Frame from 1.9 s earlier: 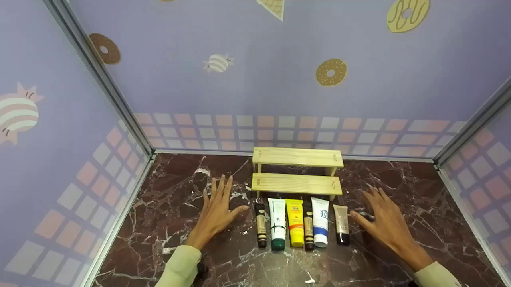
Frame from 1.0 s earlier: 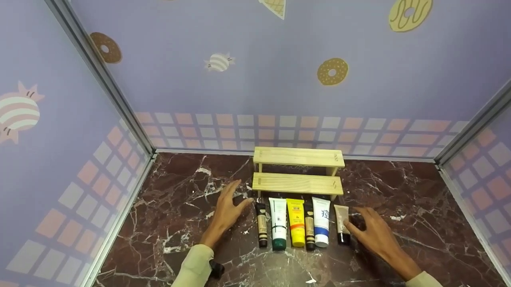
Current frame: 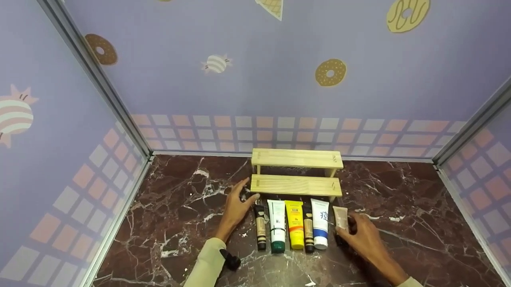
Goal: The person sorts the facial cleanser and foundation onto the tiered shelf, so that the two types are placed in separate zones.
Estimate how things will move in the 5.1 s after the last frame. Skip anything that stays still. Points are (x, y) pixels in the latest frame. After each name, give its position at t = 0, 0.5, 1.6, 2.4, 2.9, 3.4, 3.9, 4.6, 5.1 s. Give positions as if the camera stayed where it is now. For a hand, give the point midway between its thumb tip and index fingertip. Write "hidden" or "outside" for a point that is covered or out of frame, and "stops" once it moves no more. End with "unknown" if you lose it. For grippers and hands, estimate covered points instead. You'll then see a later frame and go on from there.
beige BB cream tube: (342, 223) (342, 223) (341, 222) (345, 216) (348, 209) (350, 204) (349, 199) (344, 193) (338, 187)
right hand: (339, 218) (337, 216) (338, 216) (344, 211) (345, 204) (348, 199) (347, 194) (342, 188) (335, 184)

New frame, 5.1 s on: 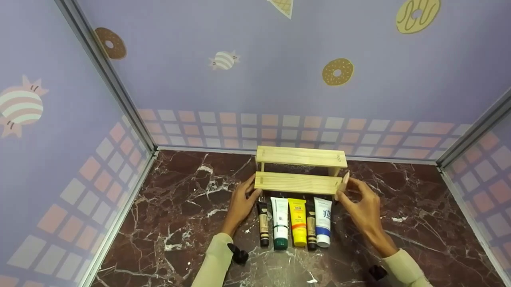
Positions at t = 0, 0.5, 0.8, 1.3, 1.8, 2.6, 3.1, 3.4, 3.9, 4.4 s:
beige BB cream tube: (342, 186) (335, 181) (330, 178) (321, 170) (314, 166) (308, 154) (301, 148) (300, 144) (293, 144) (284, 141)
right hand: (339, 183) (332, 178) (327, 173) (317, 165) (310, 161) (303, 148) (299, 144) (297, 139) (290, 138) (282, 137)

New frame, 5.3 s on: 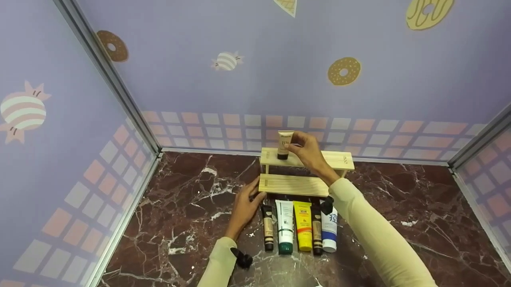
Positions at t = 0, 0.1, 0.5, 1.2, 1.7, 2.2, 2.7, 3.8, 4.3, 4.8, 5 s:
right hand: (282, 139) (282, 139) (284, 141) (302, 152) (307, 166) (307, 177) (306, 192) (312, 212) stops

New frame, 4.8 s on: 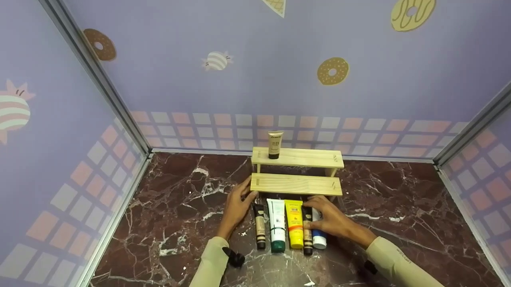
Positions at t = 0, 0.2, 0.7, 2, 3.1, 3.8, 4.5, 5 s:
slim black and tan foundation tube: (307, 230) (307, 230) (309, 227) (313, 208) (321, 174) (317, 158) (308, 147) (302, 144)
right hand: (300, 211) (300, 211) (302, 206) (309, 190) (320, 159) (316, 143) (308, 132) (301, 128)

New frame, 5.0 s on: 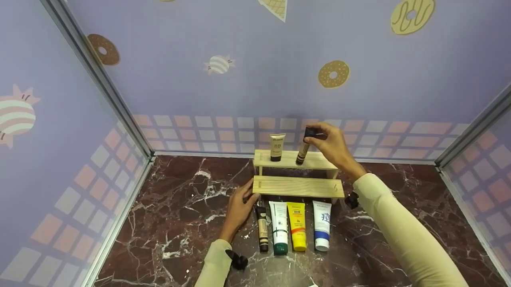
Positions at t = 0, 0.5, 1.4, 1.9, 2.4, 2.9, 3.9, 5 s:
right hand: (303, 131) (300, 130) (300, 130) (315, 139) (308, 166) (295, 186) (276, 201) (263, 209)

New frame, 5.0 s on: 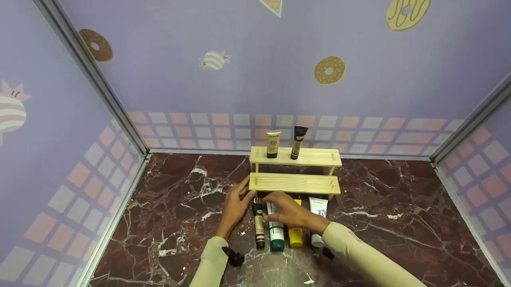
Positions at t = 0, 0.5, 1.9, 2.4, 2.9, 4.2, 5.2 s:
slim black and tan foundation tube: (259, 226) (259, 226) (260, 229) (261, 226) (263, 225) (274, 213) (309, 193)
right hand: (260, 206) (255, 208) (254, 209) (257, 205) (260, 205) (274, 194) (313, 179)

